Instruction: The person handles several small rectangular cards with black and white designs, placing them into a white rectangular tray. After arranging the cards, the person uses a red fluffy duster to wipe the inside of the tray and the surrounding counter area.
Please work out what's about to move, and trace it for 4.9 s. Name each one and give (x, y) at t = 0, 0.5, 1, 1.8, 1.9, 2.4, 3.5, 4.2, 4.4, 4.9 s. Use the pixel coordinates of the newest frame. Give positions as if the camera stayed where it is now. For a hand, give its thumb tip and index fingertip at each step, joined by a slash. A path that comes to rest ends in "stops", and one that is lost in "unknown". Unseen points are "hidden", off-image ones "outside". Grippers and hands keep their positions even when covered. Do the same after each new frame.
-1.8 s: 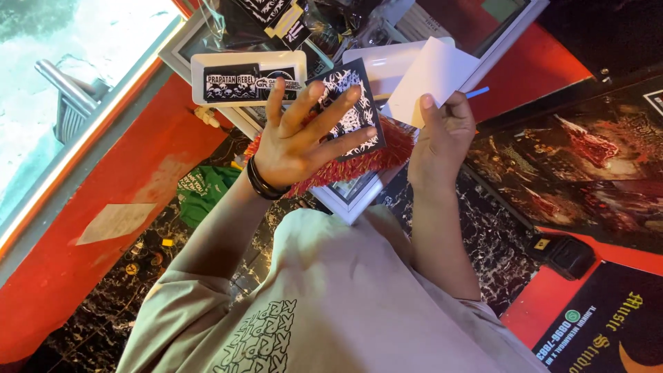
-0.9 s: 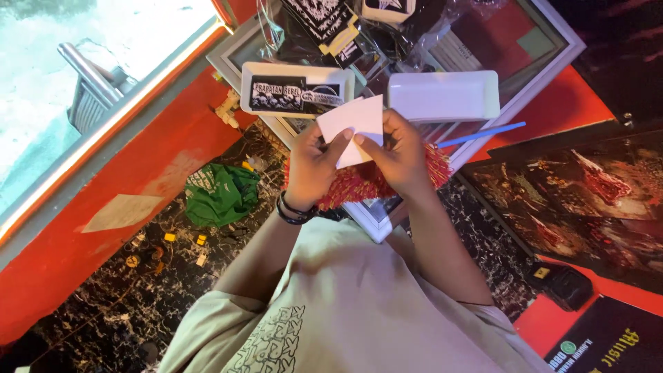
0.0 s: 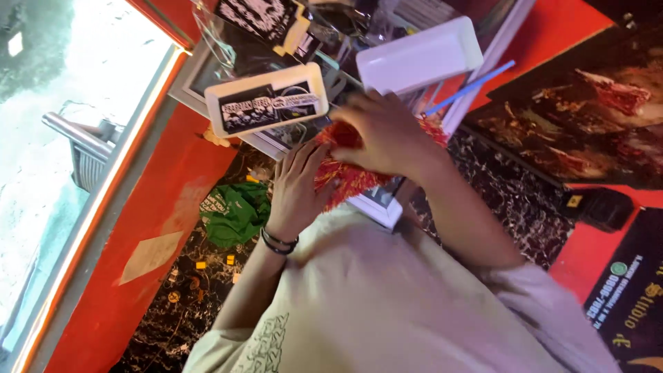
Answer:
empty white rectangular tray: (418, 59) (418, 59) (441, 60) (478, 72) (471, 79) (473, 58) (479, 50) (463, 47) (483, 18) (456, 52)
red fluffy duster with blue handle: (368, 161) (382, 165) (444, 47) (484, 20) (483, 27) (435, 110) (416, 131) (488, 55) (407, 103) (462, 77)
left hand: (338, 178)/(327, 146) (385, 148)/(398, 122) (386, 79)/(382, 59) (424, 77)/(436, 53) (419, 83)/(429, 56) (422, 92)/(427, 59) (439, 85)/(439, 53) (409, 73)/(417, 42) (399, 69)/(408, 44) (424, 100)/(421, 60)
right hand: (337, 154)/(336, 117) (434, 165)/(428, 143) (506, 72)/(503, 63) (521, 74)/(533, 49) (536, 76)/(546, 45) (508, 128)/(515, 98) (481, 146)/(479, 119) (528, 116)/(543, 88) (497, 147)/(494, 113) (503, 133)/(504, 102)

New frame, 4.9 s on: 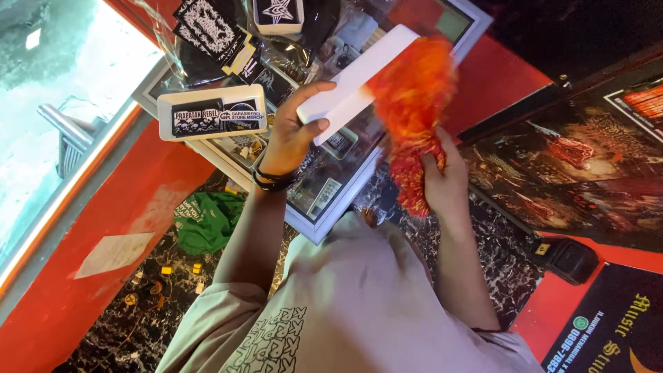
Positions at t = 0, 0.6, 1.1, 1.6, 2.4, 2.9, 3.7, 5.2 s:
empty white rectangular tray: (355, 83) (366, 81) (359, 94) (352, 97) (330, 89) (354, 82) (343, 97) (332, 93)
red fluffy duster with blue handle: (414, 112) (379, 158) (459, 97) (398, 136) (429, 94) (378, 156) (424, 102) (409, 92)
left hand: (327, 121)/(330, 86) (342, 133)/(340, 96) (336, 132)/(344, 103) (339, 134)/(339, 104) (305, 123)/(292, 92) (323, 125)/(316, 87) (280, 103)/(304, 85) (299, 121)/(334, 115)
right hand: (417, 162)/(420, 134) (425, 174)/(422, 146) (445, 148)/(459, 121) (432, 176)/(431, 149) (431, 154)/(436, 126) (419, 173)/(408, 145) (438, 143)/(449, 115) (411, 141)/(425, 106)

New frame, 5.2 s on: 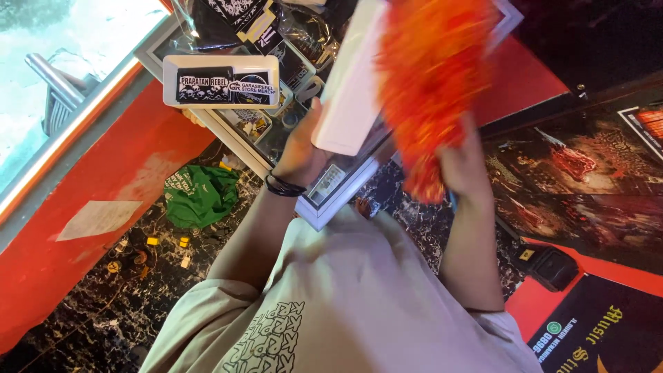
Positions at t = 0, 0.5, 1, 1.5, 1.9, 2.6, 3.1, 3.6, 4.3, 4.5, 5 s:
empty white rectangular tray: (352, 75) (356, 66) (376, 50) (375, 72) (378, 66) (366, 95) (387, 72) (395, 63) (353, 65) (354, 64) (375, 62)
red fluffy duster with blue handle: (432, 83) (413, 118) (396, 138) (384, 191) (358, 178) (447, 85) (333, 148) (364, 126) (432, 72) (356, 172) (400, 132)
left hand: (314, 101)/(350, 99) (320, 94)/(347, 91) (318, 101)/(322, 73) (319, 111)/(324, 75) (322, 109)/(320, 72) (328, 103)/(340, 83) (329, 100)/(336, 83) (325, 101)/(332, 79) (312, 94)/(357, 99) (309, 85)/(346, 85) (324, 131)/(342, 107)
right hand: (428, 135)/(446, 99) (438, 172)/(427, 144) (447, 177)/(428, 147) (439, 194)/(411, 165) (425, 195)/(405, 164) (422, 159)/(429, 133) (386, 191)/(383, 155) (406, 164)/(411, 132) (431, 131)/(442, 101) (414, 177)/(397, 153) (446, 158)/(438, 137)

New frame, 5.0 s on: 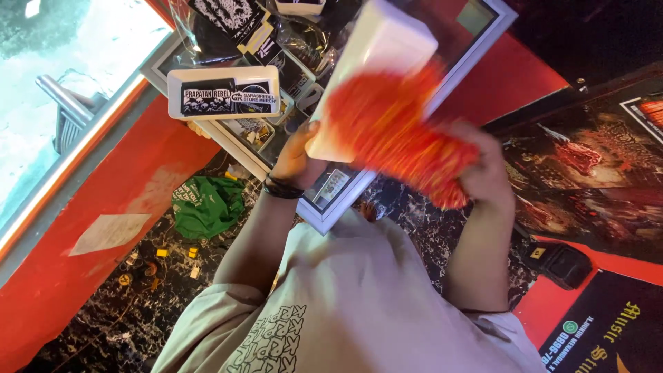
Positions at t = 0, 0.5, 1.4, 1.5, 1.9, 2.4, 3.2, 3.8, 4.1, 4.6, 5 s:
empty white rectangular tray: (371, 67) (317, 137) (327, 112) (308, 120) (313, 102) (311, 49) outside (308, 38) (324, 36) (314, 110) (380, 45)
red fluffy duster with blue handle: (399, 135) (413, 88) (416, 105) (399, 147) (411, 89) (345, 81) (337, 61) (366, 33) (406, 24) (346, 31) (308, 88)
left hand: (324, 136)/(340, 112) (288, 158)/(310, 80) (285, 148)/(303, 77) (284, 148)/(302, 79) (286, 141)/(298, 80) (287, 90)/(315, 70) (280, 52)/(320, 40) (282, 69)/(317, 58) (283, 71)/(325, 60) (288, 80)/(324, 75) (289, 86)/(311, 72)
right hand: (446, 158)/(437, 137) (421, 167)/(429, 118) (452, 174)/(430, 140) (444, 181)/(428, 150) (438, 137)/(424, 111) (376, 144)/(372, 110) (389, 89)/(385, 65) (381, 103)/(390, 72) (401, 96)/(409, 79) (372, 110)/(375, 90) (365, 150)/(366, 108)

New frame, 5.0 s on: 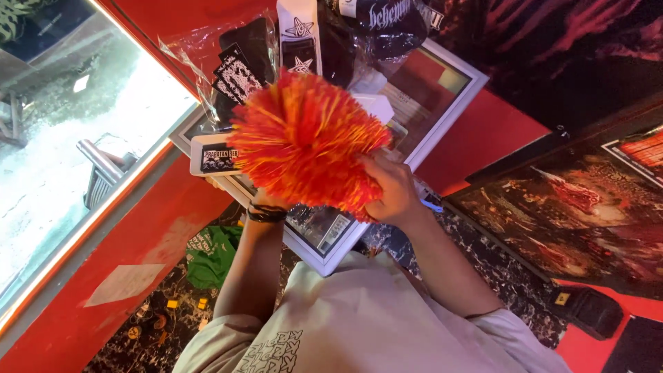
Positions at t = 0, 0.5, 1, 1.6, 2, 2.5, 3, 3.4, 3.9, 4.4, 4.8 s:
empty white rectangular tray: (371, 108) (316, 141) (333, 120) (314, 121) (339, 125) (305, 113) (329, 124) (335, 130) (303, 126) (316, 124) (268, 128)
red fluffy duster with blue handle: (311, 145) (347, 146) (336, 190) (386, 116) (426, 104) (363, 138) (414, 103) (409, 108) (371, 120) (368, 178) (382, 127)
left hand: (295, 144)/(313, 131) (298, 161)/(311, 133) (296, 158)/(313, 133) (293, 137)/(308, 120) (331, 160)/(333, 156) (325, 152)/(334, 153) (322, 144)/(330, 149) (321, 151)/(283, 113) (284, 140)/(302, 112) (299, 134)/(307, 133) (271, 139)/(284, 130)
right hand: (363, 196)/(361, 159) (379, 198)/(378, 166) (375, 193)/(376, 174) (395, 174)/(403, 154) (413, 167)/(426, 137) (398, 180)/(402, 157) (378, 152)/(403, 127) (377, 156)/(400, 136) (362, 158)/(371, 142) (413, 199)/(388, 171) (410, 168)/(411, 139)

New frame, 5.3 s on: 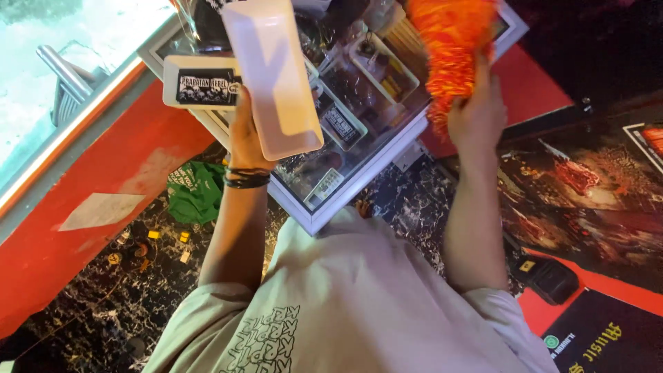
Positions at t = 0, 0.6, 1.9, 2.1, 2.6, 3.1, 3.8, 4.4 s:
empty white rectangular tray: (273, 78) (217, 30) (342, 10) (329, 27) (315, 23) (315, 27) (312, 34) (283, 44)
red fluffy duster with blue handle: (453, 47) (392, 106) (351, 144) (341, 192) (358, 163) (357, 185) (438, 71) (395, 105)
left hand: (248, 86)/(286, 64) (189, 15)/(184, 41) outside (301, 13)/outside (286, 18)/outside (287, 34)/(283, 0) (283, 41)/(278, 8) (252, 52)/(245, 19)
right hand: (459, 100)/(473, 49) (416, 153)/(405, 120) (399, 182)/(380, 166) (418, 202)/(366, 174) (409, 181)/(387, 151) (404, 188)/(376, 157) (498, 103)/(479, 88) (440, 140)/(428, 113)

